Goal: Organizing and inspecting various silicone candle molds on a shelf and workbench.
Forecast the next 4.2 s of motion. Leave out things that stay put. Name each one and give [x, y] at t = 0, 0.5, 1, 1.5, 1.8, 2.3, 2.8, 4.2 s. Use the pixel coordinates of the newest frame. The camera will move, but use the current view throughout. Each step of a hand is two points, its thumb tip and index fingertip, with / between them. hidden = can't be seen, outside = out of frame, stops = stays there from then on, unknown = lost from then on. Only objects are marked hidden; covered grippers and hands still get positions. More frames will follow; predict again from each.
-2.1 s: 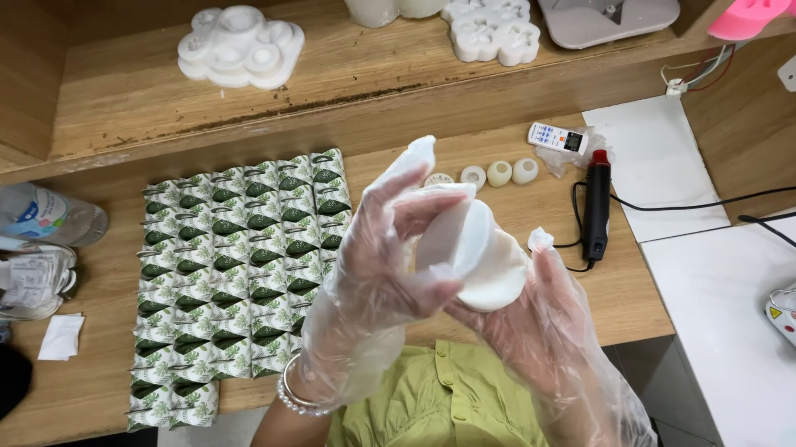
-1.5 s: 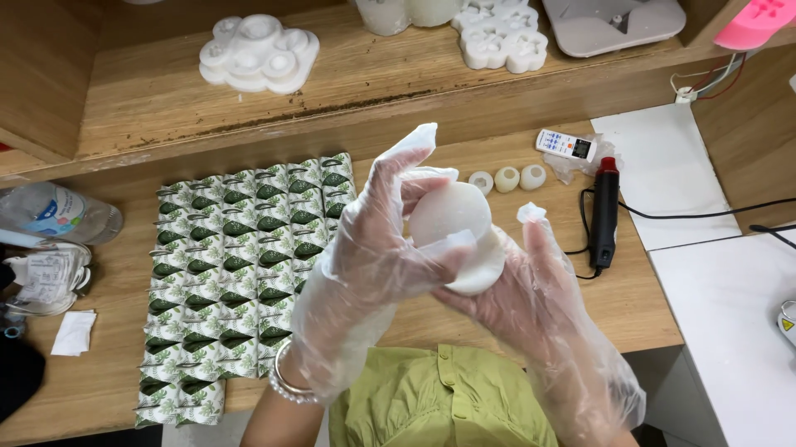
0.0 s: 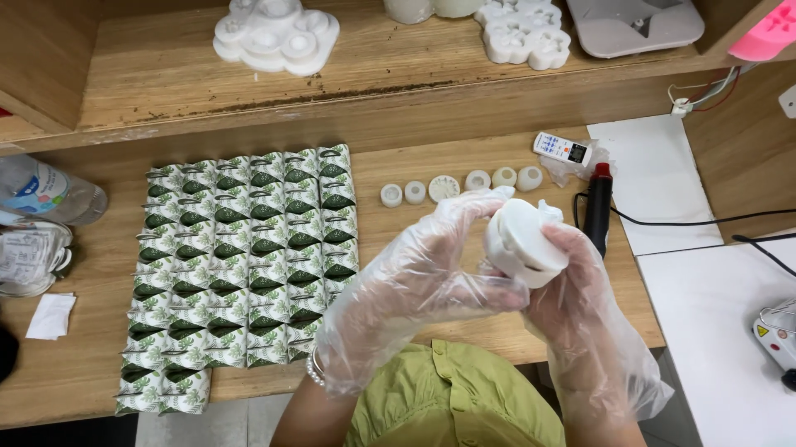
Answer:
round white mold top half: [532, 236] [492, 242] [557, 240] [561, 233] [592, 200] [510, 247] [482, 261] [517, 266]
round white mold bottom half: [512, 261] [474, 264] [476, 275] [481, 258] [474, 241] [478, 244] [454, 267] [515, 280]
left hand: [520, 307]/[506, 207] [522, 284]/[477, 203] [481, 339]/[498, 233] [505, 323]/[475, 195] [520, 286]/[445, 194] [522, 282]/[463, 212] [520, 309]/[450, 218] [520, 271]/[490, 233]
right hand: [554, 227]/[513, 218] [527, 244]/[573, 189] [554, 297]/[571, 191] [600, 265]/[540, 178] [661, 152]/[547, 144] [504, 276]/[524, 198] [470, 315]/[483, 226] [536, 280]/[523, 272]

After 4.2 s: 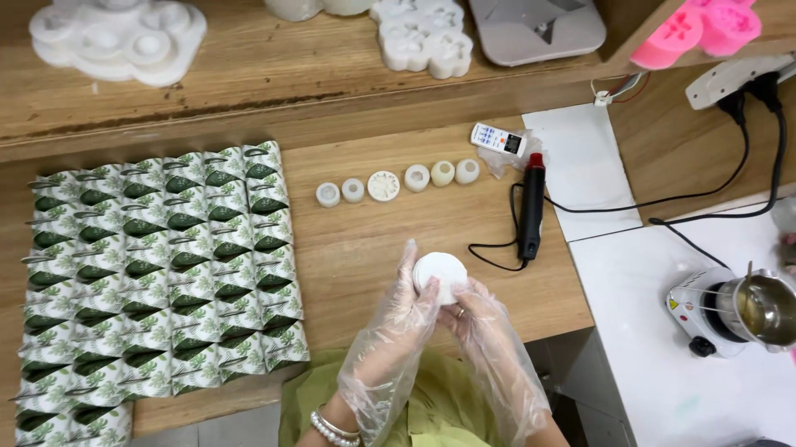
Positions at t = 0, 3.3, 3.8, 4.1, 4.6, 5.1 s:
round white mold top half: [440, 276] hidden hidden hidden hidden [438, 211]
right hand: [461, 288]/[450, 278] [700, 233]/[612, 122] unknown

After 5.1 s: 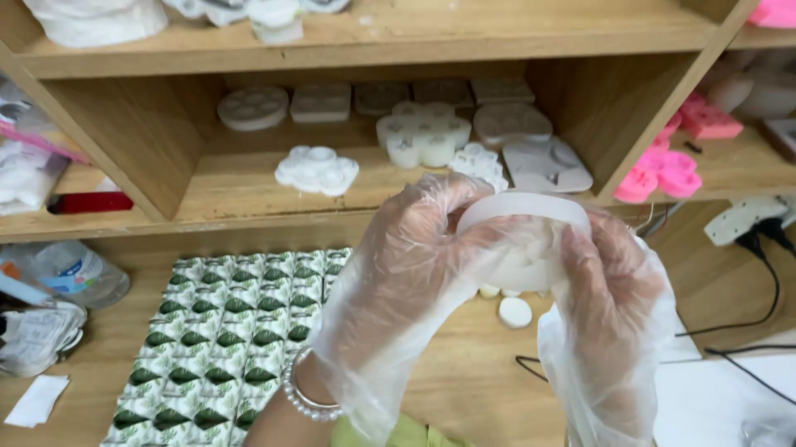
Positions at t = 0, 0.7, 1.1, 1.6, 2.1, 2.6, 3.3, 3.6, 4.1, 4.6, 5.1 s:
round white hollow silicone mold: [522, 238] [410, 337] [441, 370] [502, 354] [489, 338] [486, 338] [484, 330] stops
left hand: [522, 230]/[503, 218] [391, 310]/[427, 304] [440, 362]/[448, 361] [460, 364]/[474, 368] [461, 362]/[458, 355] [463, 358]/[457, 354] [455, 349]/[448, 345] [470, 342]/[453, 341] [435, 405]/[442, 393] [389, 349]/[400, 329] outside
right hand: [570, 233]/[557, 207] [484, 329]/[473, 318] [476, 374]/[473, 359] [533, 365]/[511, 361] [514, 341]/[489, 343] [508, 358]/[490, 358] [510, 364]/[489, 361] [509, 365]/[493, 362] unknown

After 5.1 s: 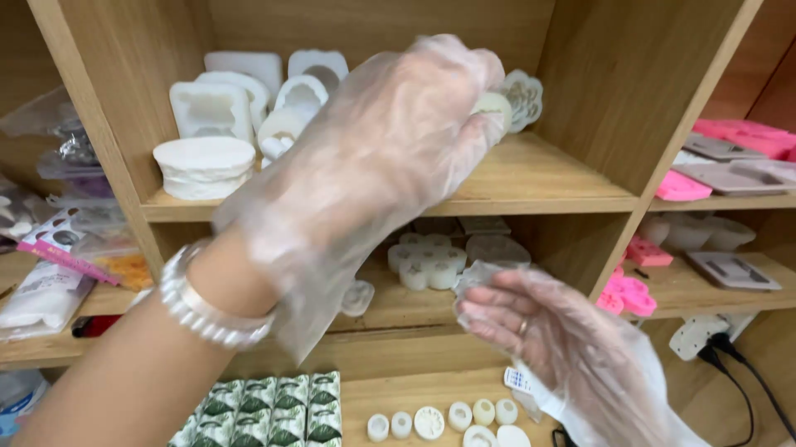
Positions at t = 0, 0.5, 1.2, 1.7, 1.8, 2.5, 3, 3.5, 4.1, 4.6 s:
yellowish round flower mold: [493, 113] [492, 120] [544, 86] [576, 173] [536, 246] outside outside outside outside outside
left hand: [494, 127]/[477, 98] [492, 116]/[480, 97] [553, 86]/[546, 67] [580, 141]/[524, 136] [537, 213]/[486, 205] outside outside outside outside outside
right hand: [550, 279]/[499, 280] [532, 278]/[489, 280] [521, 276]/[486, 279] [619, 276]/[524, 260] [617, 306]/[520, 254] outside outside outside outside outside

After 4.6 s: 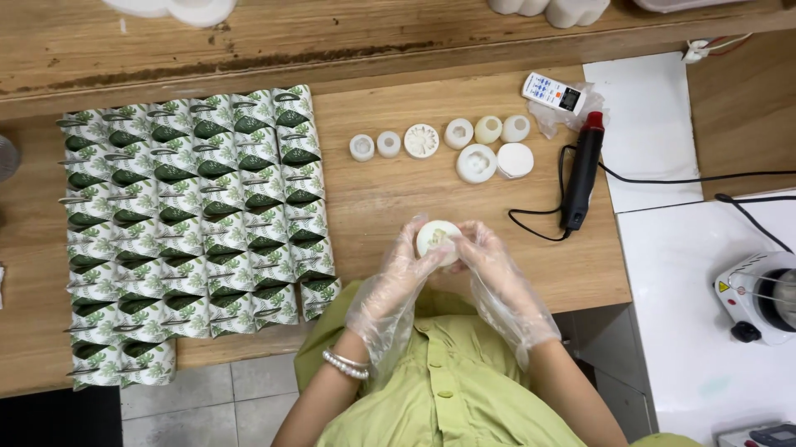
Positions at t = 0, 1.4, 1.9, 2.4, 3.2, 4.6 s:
yellowish round flower mold: [439, 241] [432, 176] [438, 159] stops
left hand: [443, 246]/[427, 217] [440, 198]/[412, 169] [443, 177]/[399, 141] [396, 139]/[369, 105] unknown
right hand: [453, 238]/[450, 230] [447, 208]/[445, 197] [455, 196]/[451, 190] unknown

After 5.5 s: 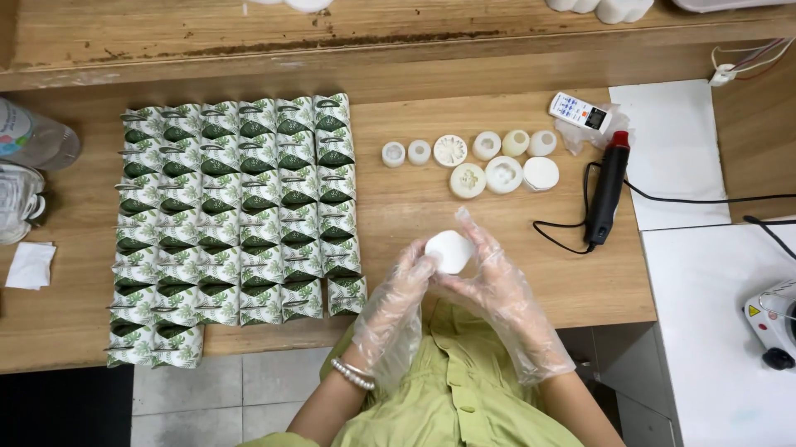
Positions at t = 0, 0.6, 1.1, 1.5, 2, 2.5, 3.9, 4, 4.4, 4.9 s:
white leaf-shaped mold: [449, 252] [428, 193] [431, 186] [435, 185] [441, 171] [441, 171] [441, 171] [441, 171] [441, 171] hidden
left hand: [433, 258]/[439, 243] [420, 196]/[421, 187] [425, 188]/[420, 179] [429, 186]/[425, 187] [427, 172]/[411, 151] unknown
right hand: [442, 283]/[464, 216] [479, 256]/[501, 215] [490, 250]/[502, 214] [492, 250]/[504, 214] [492, 240]/[497, 210] unknown

